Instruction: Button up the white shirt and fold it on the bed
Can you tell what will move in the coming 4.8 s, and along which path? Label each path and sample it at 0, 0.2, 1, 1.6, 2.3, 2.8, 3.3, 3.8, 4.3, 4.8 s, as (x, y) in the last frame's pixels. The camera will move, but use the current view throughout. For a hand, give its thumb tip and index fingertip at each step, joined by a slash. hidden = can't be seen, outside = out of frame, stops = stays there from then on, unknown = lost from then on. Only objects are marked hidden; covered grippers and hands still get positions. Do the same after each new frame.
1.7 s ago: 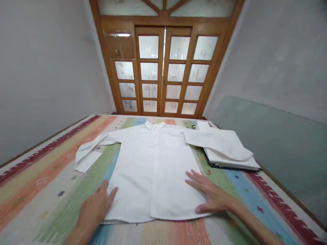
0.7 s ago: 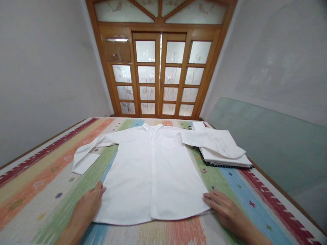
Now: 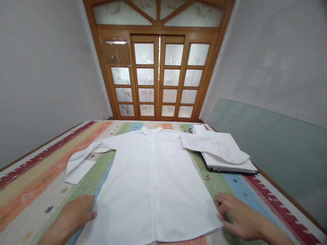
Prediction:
left hand: (92, 208)/(91, 210) (118, 182)/(114, 183) (151, 143)/(150, 139) (151, 146)/(150, 142) (152, 151)/(152, 146) (153, 153)/(153, 148) (151, 142)/(152, 139) (150, 137)/(151, 136) (151, 135)/(151, 135) (150, 134)/(152, 134)

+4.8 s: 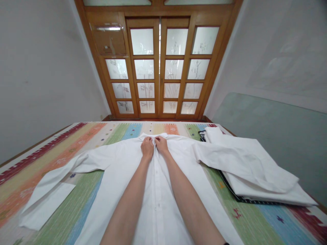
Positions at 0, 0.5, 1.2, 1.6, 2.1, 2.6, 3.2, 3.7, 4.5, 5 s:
left hand: (150, 140)/(152, 140) (151, 140)/(152, 140) (152, 140)/(152, 139) (151, 139)/(153, 139) (151, 138)/(152, 138) (151, 139)/(149, 137) (150, 141)/(149, 140) (146, 143)/(147, 137) (143, 141)/(142, 139) (145, 144)/(147, 144)
right hand: (155, 140)/(153, 140) (154, 139)/(151, 139) (154, 138)/(152, 140) (153, 140)/(152, 139) (153, 139)/(152, 139) (153, 139)/(152, 139) (154, 141)/(153, 139) (155, 140)/(155, 141) (153, 139)/(152, 139) (154, 150)/(153, 145)

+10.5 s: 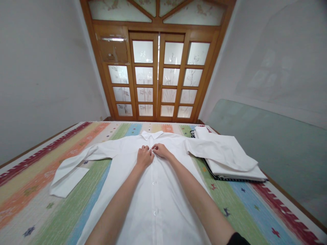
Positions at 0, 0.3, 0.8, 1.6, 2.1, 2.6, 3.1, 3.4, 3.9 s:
left hand: (152, 153)/(152, 153) (151, 153)/(152, 153) (149, 153)/(152, 152) (148, 163)/(152, 162) (147, 165)/(152, 164) (151, 161)/(152, 163) (151, 161)/(152, 162) (153, 161)/(154, 163) (155, 159)/(152, 162)
right hand: (154, 151)/(152, 150) (155, 151)/(152, 150) (152, 157)/(150, 154) (154, 166)/(153, 165) (153, 161)/(154, 162) (154, 159)/(154, 162) (155, 159)/(154, 162) (156, 158)/(155, 162) (155, 163)/(153, 162)

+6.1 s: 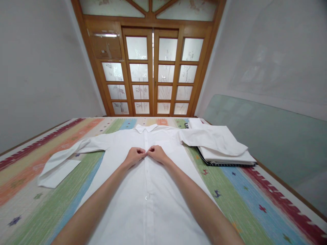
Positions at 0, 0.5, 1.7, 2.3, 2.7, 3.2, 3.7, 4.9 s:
white long-sleeved button shirt: (148, 172) (148, 173) (149, 177) stops
left hand: (147, 154)/(145, 157) (145, 152)/(145, 154) (144, 168)/(147, 162) (144, 174)/(148, 173) (147, 173)/(148, 174) (150, 172)/(145, 170) (149, 172)/(146, 172) (145, 170)/(145, 174)
right hand: (148, 153)/(147, 154) (147, 153)/(148, 154) (150, 181)/(146, 170) (151, 171)/(150, 175) (152, 172)/(149, 174) (151, 173)/(148, 173) stops

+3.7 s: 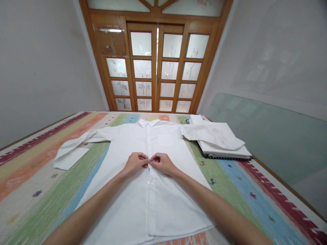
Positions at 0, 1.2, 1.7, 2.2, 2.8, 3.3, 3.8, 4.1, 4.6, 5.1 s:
left hand: (151, 160)/(149, 161) (148, 159)/(147, 162) (148, 161)/(147, 163) (148, 162)/(149, 163) (144, 165)/(147, 164) (144, 183)/(146, 185) (147, 187)/(148, 185) (148, 183)/(149, 184) (150, 244)/(148, 220) (149, 195)/(150, 196)
right hand: (151, 163)/(150, 162) (151, 161)/(151, 163) (152, 162)/(151, 162) (152, 160)/(150, 160) (154, 173)/(151, 173) (147, 189)/(151, 183) (158, 184)/(153, 184) (157, 184)/(152, 184) (158, 183)/(154, 184) (157, 184)/(154, 185)

